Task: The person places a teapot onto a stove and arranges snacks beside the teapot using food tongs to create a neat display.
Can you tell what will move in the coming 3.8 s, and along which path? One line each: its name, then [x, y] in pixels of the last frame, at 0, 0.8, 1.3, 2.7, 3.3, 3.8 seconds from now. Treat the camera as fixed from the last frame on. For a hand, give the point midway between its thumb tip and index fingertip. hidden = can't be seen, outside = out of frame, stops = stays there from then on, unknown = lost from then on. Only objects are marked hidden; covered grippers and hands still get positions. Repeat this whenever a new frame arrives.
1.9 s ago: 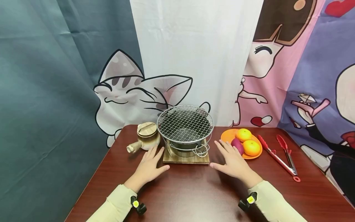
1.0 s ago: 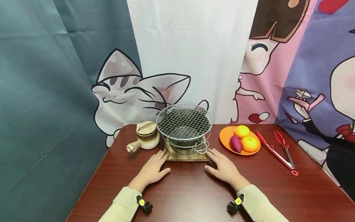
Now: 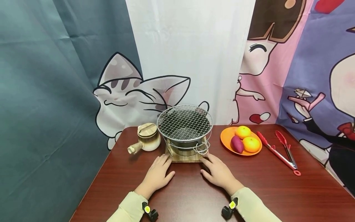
left hand: [172, 166] [173, 165] [172, 164] [138, 139] [139, 145] [140, 145]

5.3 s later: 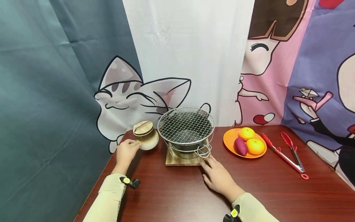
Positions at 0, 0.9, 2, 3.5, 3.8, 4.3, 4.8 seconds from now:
ceramic teapot with side handle: [145, 136] [142, 131] [141, 124] [139, 114] [141, 112] [144, 110] [149, 108]
left hand: [137, 144] [133, 139] [132, 132] [130, 122] [131, 120] [134, 118] [139, 116]

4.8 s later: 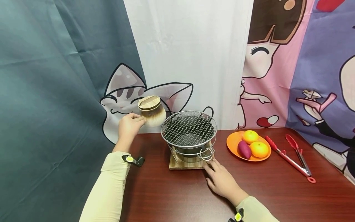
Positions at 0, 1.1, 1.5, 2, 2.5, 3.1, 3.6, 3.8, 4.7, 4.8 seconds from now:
ceramic teapot with side handle: [152, 112] [163, 110] [165, 110] [169, 110] [171, 111] [172, 114] stops
left hand: [143, 119] [153, 117] [156, 116] [159, 117] [161, 118] [163, 120] [164, 121] [163, 120] [147, 115] [145, 118]

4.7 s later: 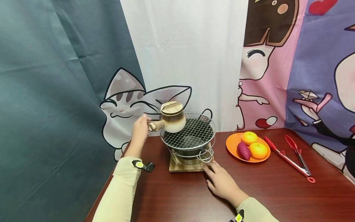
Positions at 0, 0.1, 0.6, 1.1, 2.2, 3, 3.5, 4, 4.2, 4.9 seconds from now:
left hand: [147, 117] [145, 120] [151, 138] [170, 159] [176, 169] stops
right hand: [204, 174] [204, 174] [204, 174] [204, 174] [204, 173] [204, 173] [205, 172] [212, 169] [217, 166] [233, 157]

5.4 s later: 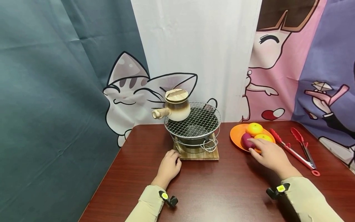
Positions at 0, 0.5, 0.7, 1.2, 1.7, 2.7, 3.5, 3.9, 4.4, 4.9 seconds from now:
red and steel food tongs: [297, 150] [297, 150] [297, 150] [297, 150] [297, 150] [298, 150] [310, 146] [309, 145] [305, 146] [303, 149]
right hand: [250, 147] [265, 145] [270, 145] [292, 144] [304, 151] [303, 155] [311, 149] [310, 145] [309, 145] [307, 149]

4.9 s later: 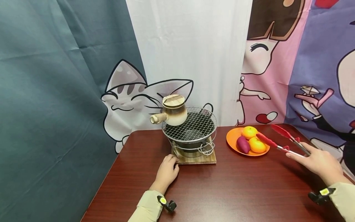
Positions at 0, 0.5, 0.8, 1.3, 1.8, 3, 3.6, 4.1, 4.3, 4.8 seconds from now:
red and steel food tongs: [291, 145] [287, 148] [284, 149] [283, 151] [282, 152] [283, 145] [280, 137] [276, 131] [275, 129] [270, 126]
orange mandarin: [257, 146] [257, 146] [257, 146] [258, 144] [258, 145] [258, 137] [255, 130] [251, 125] [250, 123] [245, 120]
right hand: [300, 149] [297, 152] [293, 153] [292, 154] [291, 156] [291, 147] [288, 140] [283, 134] [281, 132] [276, 129]

